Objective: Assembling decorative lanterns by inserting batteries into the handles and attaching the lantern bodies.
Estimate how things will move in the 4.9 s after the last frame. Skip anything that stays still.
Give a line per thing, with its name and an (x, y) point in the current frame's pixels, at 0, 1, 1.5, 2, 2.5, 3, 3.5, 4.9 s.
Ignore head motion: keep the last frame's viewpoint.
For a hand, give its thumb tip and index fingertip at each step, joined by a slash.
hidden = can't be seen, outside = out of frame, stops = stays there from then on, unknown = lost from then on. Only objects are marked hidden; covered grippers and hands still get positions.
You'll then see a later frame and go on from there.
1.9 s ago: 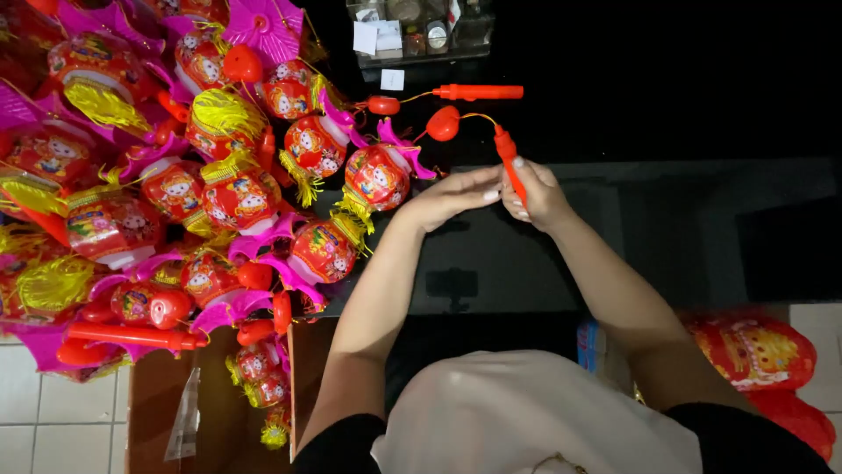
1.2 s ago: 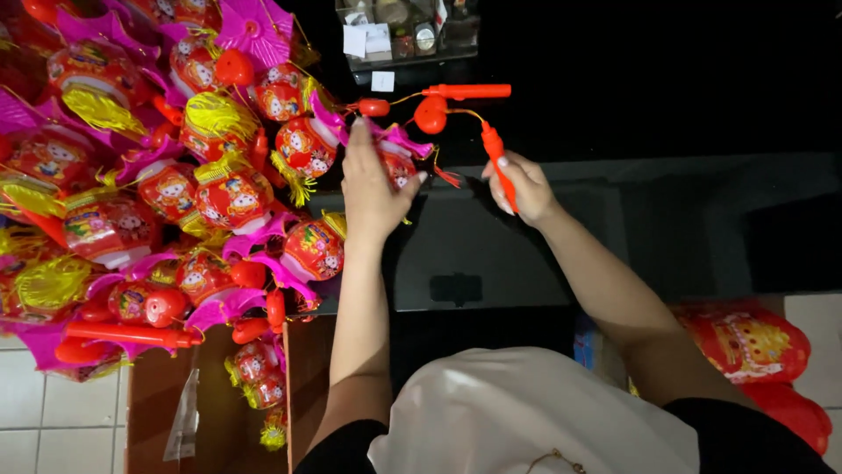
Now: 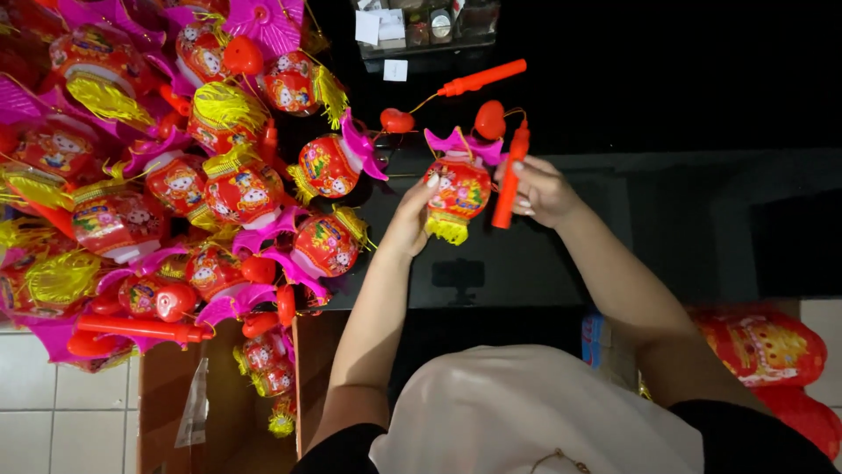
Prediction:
red lantern with pink roof and yellow tassel: (458, 187) (476, 261) (435, 202) (386, 176) stops
red plastic lantern handle tube: (510, 179) (531, 227) (519, 151) (522, 153) (508, 163) (507, 161) (506, 152) (502, 145)
left hand: (437, 180)/(450, 174) (452, 273)/(452, 253) (453, 210)/(420, 180) (526, 196)/(492, 185) (494, 145)/(504, 125) (496, 146)/(501, 123) (477, 139)/(482, 120) (469, 129)/(475, 117)
right hand: (515, 166)/(500, 175) (529, 264)/(518, 264) (528, 136)/(497, 152) (533, 139)/(504, 153) (507, 161)/(497, 159) (511, 163)/(495, 155) (505, 161)/(510, 140) (523, 150)/(524, 168)

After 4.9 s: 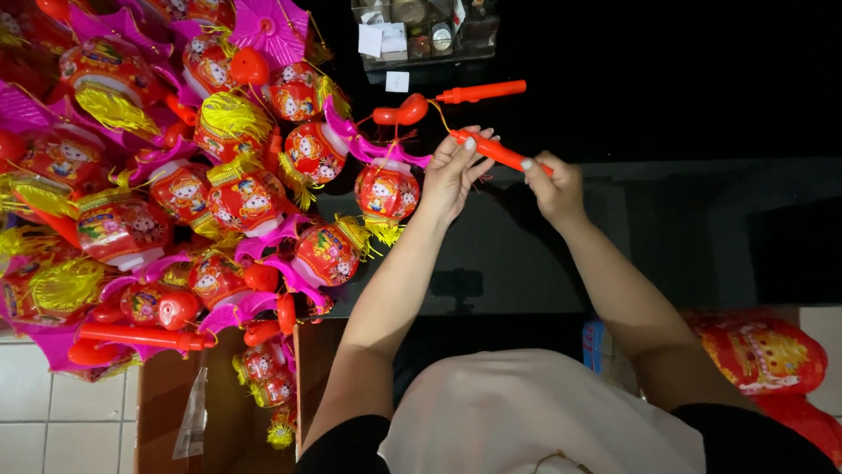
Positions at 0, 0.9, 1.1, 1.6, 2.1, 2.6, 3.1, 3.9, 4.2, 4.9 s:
red plastic lantern handle tube: (505, 155) (497, 153) (507, 160) (499, 168) (502, 172) (507, 173) (494, 193) (528, 176) (590, 158) (498, 180)
pair of blue and white batteries: hidden hidden hidden hidden hidden hidden (475, 147) (486, 180) (492, 181) (479, 169)
left hand: (473, 139)/(479, 127) (473, 139)/(484, 127) (473, 138)/(484, 135) (467, 136)/(487, 134) (479, 133)/(491, 148) (474, 138)/(505, 130) (464, 133)/(483, 140) (501, 156)/(521, 167) (500, 156)/(522, 166) (484, 140)/(503, 138)
right hand: (526, 160)/(526, 178) (518, 165)/(509, 168) (510, 170)/(514, 162) (496, 182)/(505, 161) (501, 180)/(506, 168) (507, 183)/(507, 175) (487, 205)/(489, 193) (540, 163)/(539, 161) (616, 127)/(590, 141) (484, 189)/(494, 159)

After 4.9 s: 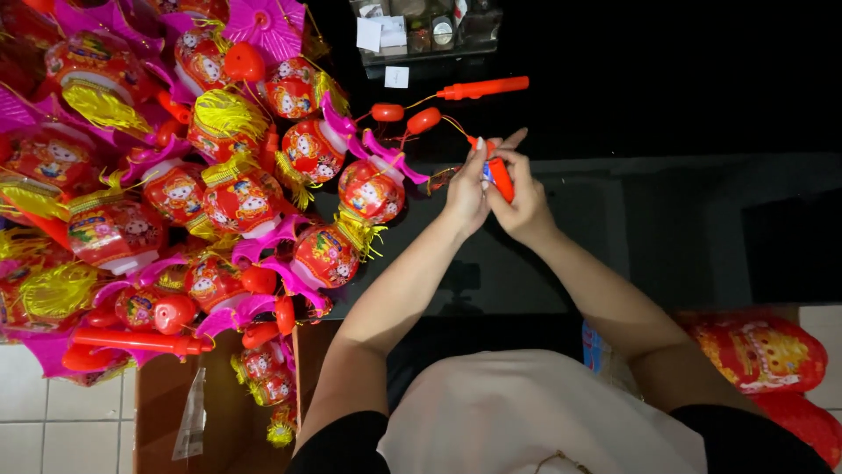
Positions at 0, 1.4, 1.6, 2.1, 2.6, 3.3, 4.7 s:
red plastic lantern handle tube: (501, 179) (511, 161) (534, 176) (504, 189) (505, 172) (506, 167) (502, 163)
pair of blue and white batteries: (487, 172) hidden (507, 173) stops
left hand: (487, 138)/(507, 135) (482, 136)/(491, 133) (485, 143)/(493, 136) (475, 138)/(484, 134) (474, 137)/(482, 133) stops
right hand: (487, 188)/(497, 157) (499, 165)/(513, 139) (524, 164)/(519, 149) (497, 184)/(496, 186) (508, 174)/(504, 174) (504, 180)/(516, 169) (503, 179)/(506, 177)

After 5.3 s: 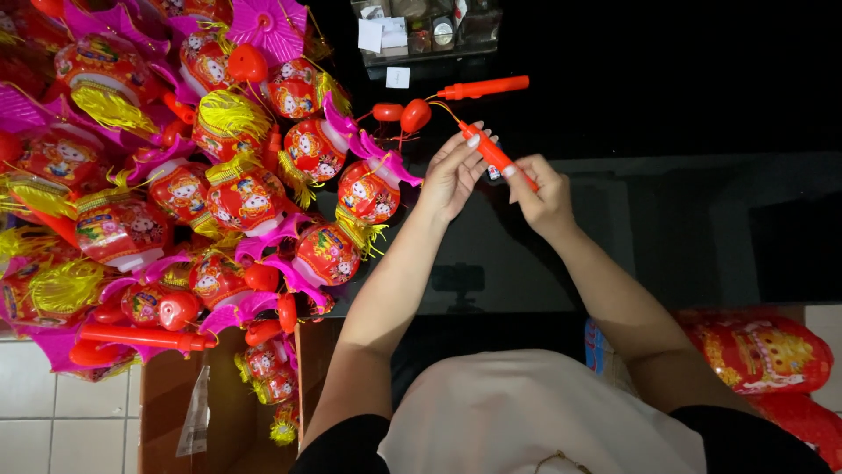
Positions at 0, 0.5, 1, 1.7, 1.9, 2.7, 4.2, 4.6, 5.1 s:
red lantern with pink roof and yellow tassel: (368, 191) (368, 191) (368, 191) (368, 191) (368, 191) (476, 229) (267, 367) stops
red plastic lantern handle tube: (501, 161) (497, 159) (505, 162) (504, 161) (503, 161) (608, 162) hidden hidden hidden
red lantern with pink roof, yellow tassel and handle: (328, 254) (328, 254) (328, 254) (328, 254) (328, 254) (328, 254) (328, 254) (329, 261) (371, 246)
left hand: (477, 142)/(480, 126) (476, 141)/(481, 127) (479, 143)/(482, 128) (490, 146)/(487, 131) (491, 149)/(487, 131) (401, 177)/(483, 153) (235, 402)/(188, 422) (328, 318)/(256, 269) (337, 310)/(255, 266)
right hand: (510, 169)/(510, 174) (507, 174)/(505, 183) (504, 175)/(512, 166) (506, 176)/(510, 165) (508, 175)/(508, 167) (595, 203)/(588, 154) (292, 394)/(288, 387) (343, 284)/(305, 249) (357, 284)/(359, 241)

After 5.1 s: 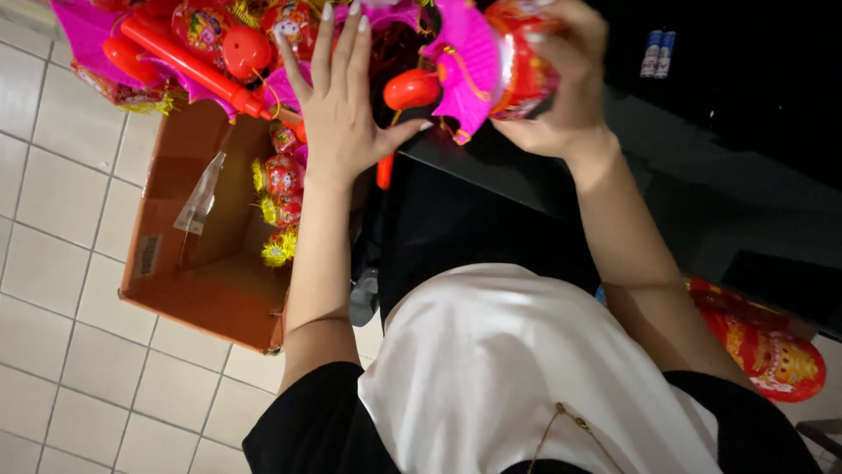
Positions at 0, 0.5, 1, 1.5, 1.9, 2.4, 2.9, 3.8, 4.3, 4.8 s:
red lantern with pink roof, yellow tassel and handle: (513, 63) (639, 42) (712, 50) (636, 129) (582, 91) (581, 60) (570, 54) (573, 59) (580, 53) (604, 92)
left hand: (436, 126)/(367, 22) (438, 97)/(451, 112) outside (586, 76)/outside (544, 22)/(604, 16) (566, 26)/(607, 10) (542, 39)/(589, 18) (550, 95)/(598, 41) (554, 107)/(590, 25) (580, 134)/(612, 47)
right hand: (475, 104)/(531, 35) (588, 115)/(713, 23) (699, 213)/(771, 117) (728, 144)/(753, 95) (818, 19)/outside (694, 39)/(640, 90) (690, 45)/(646, 63) (629, 83)/(624, 58) (635, 75)/(640, 59) (653, 110)/(663, 73)

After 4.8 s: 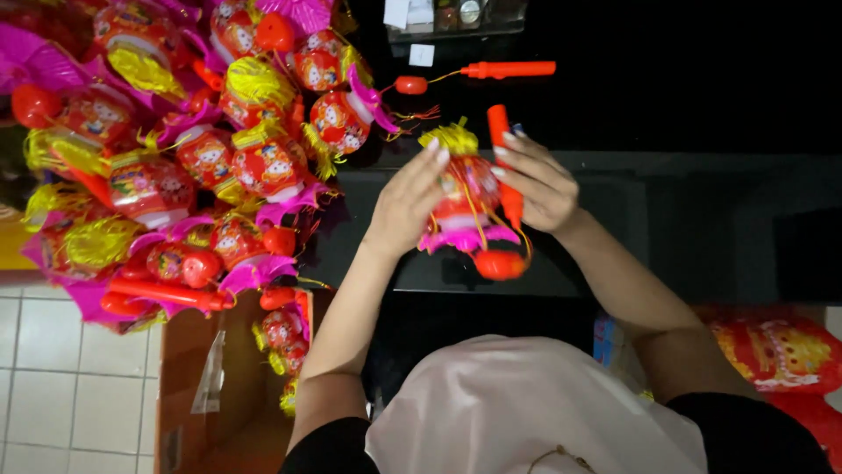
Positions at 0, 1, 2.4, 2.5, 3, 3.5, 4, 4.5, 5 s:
red lantern with pink roof, yellow tassel and handle: (464, 195) (451, 155) (460, 164) stops
left hand: (461, 231)/(444, 172) (423, 130)/(467, 137) (439, 153)/(465, 145) (440, 157)/(465, 149) stops
right hand: (501, 197)/(494, 171) (519, 144)/(487, 142) (506, 156)/(493, 157) (509, 153)/(497, 165) (503, 161)/(490, 152) (507, 157)/(492, 155) (510, 159)/(497, 170) (503, 155)/(489, 152) (499, 154)/(491, 150)

